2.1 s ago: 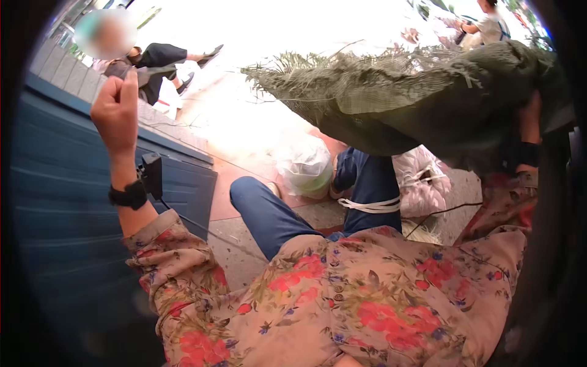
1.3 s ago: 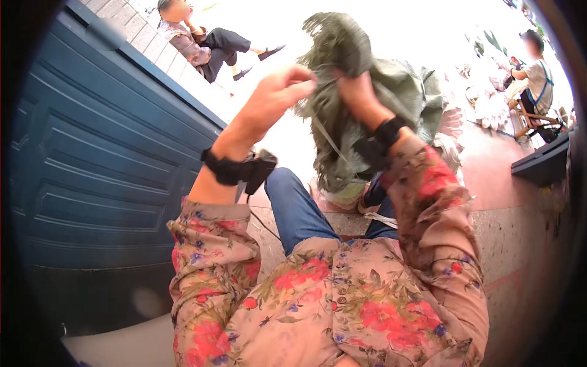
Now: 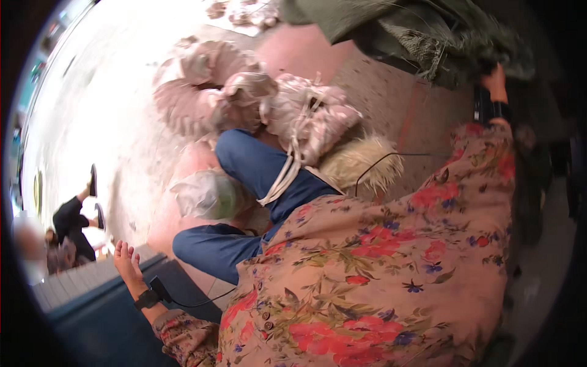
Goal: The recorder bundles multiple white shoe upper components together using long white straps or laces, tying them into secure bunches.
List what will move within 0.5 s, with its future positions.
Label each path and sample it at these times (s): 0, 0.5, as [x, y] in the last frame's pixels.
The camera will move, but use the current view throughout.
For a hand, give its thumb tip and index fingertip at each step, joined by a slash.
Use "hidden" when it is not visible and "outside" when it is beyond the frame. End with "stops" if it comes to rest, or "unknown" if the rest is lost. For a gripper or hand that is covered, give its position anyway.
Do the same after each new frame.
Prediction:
green woven sack: [422, 37] [476, 182]
left hand: [122, 244]/[121, 241] [130, 186]/[129, 181]
right hand: [478, 66]/[482, 49] [500, 190]/[493, 193]

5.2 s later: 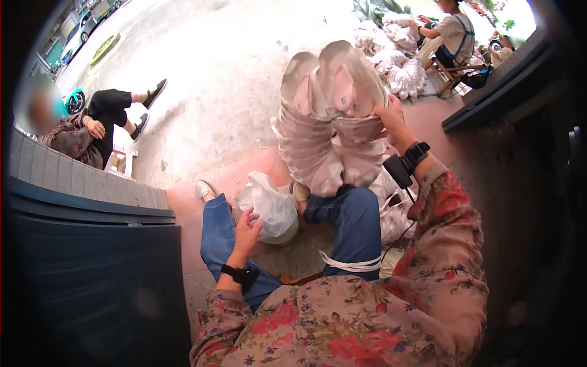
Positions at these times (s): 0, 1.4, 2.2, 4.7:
bundle of white shoe uppers: [332, 119] [307, 228] [277, 234] [297, 267]
single white shoe upper: hidden [271, 214] [242, 215] [257, 244]
left hand: [260, 220]/[252, 208] [236, 234]/[236, 230] [258, 251]/[249, 242] [297, 273]/[306, 267]
right hand: [374, 110]/[388, 97] [354, 233]/[361, 214] [345, 213]/[356, 194] [299, 252]/[289, 252]

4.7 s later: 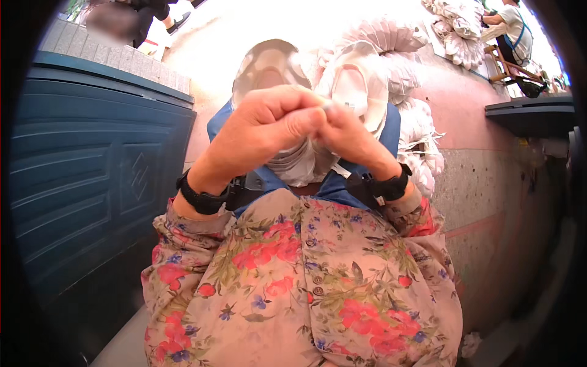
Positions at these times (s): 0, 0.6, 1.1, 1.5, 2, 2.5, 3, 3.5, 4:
long white tying strap: [326, 105] [352, 91] [349, 101] [345, 94] [337, 97] [334, 94] [330, 111] [324, 118] [313, 120]
single white shoe upper: [271, 73] [275, 78] [270, 84] [262, 82] [265, 89] [264, 80] [260, 85] [273, 82] [272, 82]
left hand: [308, 101]/[319, 110] [320, 117]/[313, 113] [307, 108]/[306, 115] [304, 107]/[305, 109] [314, 115]/[314, 120] [308, 115]/[307, 123] [303, 111]/[305, 122] [313, 128]/[317, 130] [297, 121]/[302, 122]
right hand: [315, 110]/[303, 109] [387, 56]/[368, 56] [395, 75]/[384, 79] [396, 88]/[389, 89] [396, 96]/[389, 93] [385, 99]/[373, 100] [368, 106]/[352, 109] [344, 107]/[327, 115] [331, 103]/[322, 107]

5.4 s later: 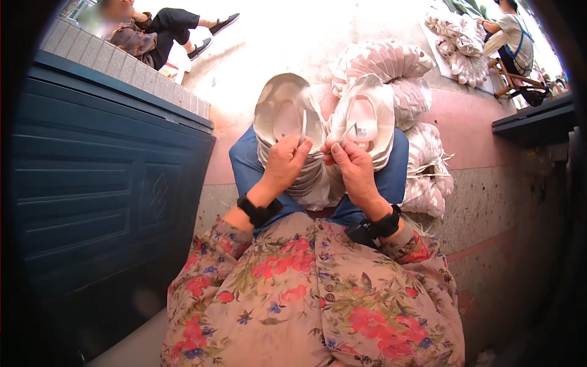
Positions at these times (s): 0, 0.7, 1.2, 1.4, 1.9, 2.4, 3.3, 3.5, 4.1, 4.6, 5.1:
bundle of white shoe uppers: [321, 138] [323, 136] [324, 138] [325, 138] [326, 141] [320, 150] [325, 150] stops
long white tying strap: [319, 147] [322, 163] [327, 171] [327, 167] [322, 153] [304, 146] [314, 111] [310, 119] [320, 110] [320, 124] [324, 133]
single white shoe upper: [288, 110] [287, 117] [289, 117] [289, 115] [291, 113] [287, 109] [282, 94] [280, 95] [284, 94] [287, 97] [289, 107]
left hand: [305, 141]/[307, 142] [316, 168]/[320, 170] [317, 156]/[323, 167] [320, 155]/[326, 166] [320, 142]/[323, 146] [290, 125]/[292, 128] [307, 105]/[308, 104] [308, 104]/[308, 103] [316, 110]/[321, 109] [314, 111]/[313, 99] [321, 130]/[295, 94]
right hand: [334, 147]/[324, 149] [317, 159]/[312, 159] [326, 163]/[323, 173] [325, 161]/[323, 169] [333, 152]/[330, 150] [319, 132]/[314, 140] [319, 112]/[318, 121] [315, 118]/[307, 119] [319, 116]/[312, 128] [325, 115]/[327, 119] [334, 130]/[325, 128]

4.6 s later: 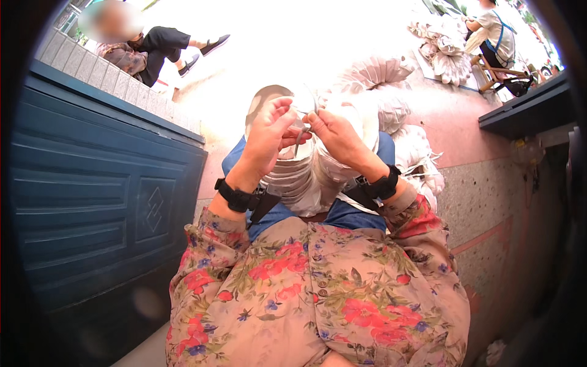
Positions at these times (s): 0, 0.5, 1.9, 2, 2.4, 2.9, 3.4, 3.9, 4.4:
long white tying strap: [305, 128] [308, 136] [314, 147] [316, 148] [317, 143] [337, 150] [319, 142] [307, 137] [251, 113]
single white shoe upper: [271, 106] [274, 114] [275, 119] [273, 119] [273, 119] [278, 126] [296, 99] [349, 114] [319, 100]
left hand: [298, 116]/[296, 106] [305, 134]/[280, 102] [294, 159]/[285, 133] [291, 162]/[287, 140] [288, 154]/[290, 149] [257, 110]/[253, 110] [285, 102]/[280, 107] [305, 149]/[304, 145] [201, 86]/[207, 88]
right hand: [309, 120]/[311, 123] [317, 132]/[309, 132] [326, 130]/[322, 120] [336, 127]/[337, 114] [329, 136]/[324, 124] [375, 151]/[368, 143] [283, 155]/[295, 128] [376, 92]/[365, 89] [335, 78]/[320, 77]

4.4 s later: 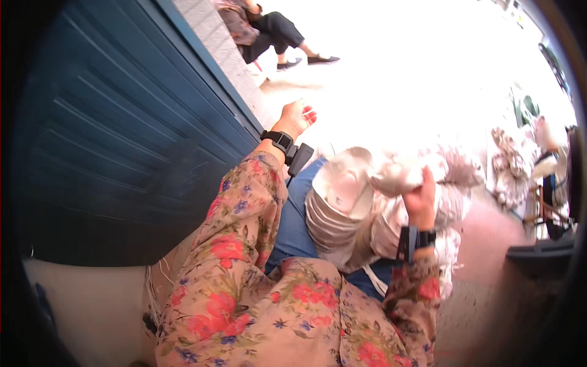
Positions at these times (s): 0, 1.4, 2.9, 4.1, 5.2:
bundle of white shoe uppers: [362, 211] [361, 192] [358, 212] [298, 198] [298, 198]
long white tying strap: [335, 151] hidden [393, 119] hidden hidden
single white shoe upper: [401, 176] [406, 169] [466, 164] [367, 220] [354, 203]
left hand: [303, 99]/[307, 104] [384, 227]/[401, 216] [348, 79]/[328, 89] [330, 219]/[322, 214] [338, 220]/[331, 217]
right hand: [425, 165]/[412, 156] [416, 162]/[403, 156] [512, 179]/[500, 156] [398, 218]/[386, 207] [369, 225]/[366, 217]

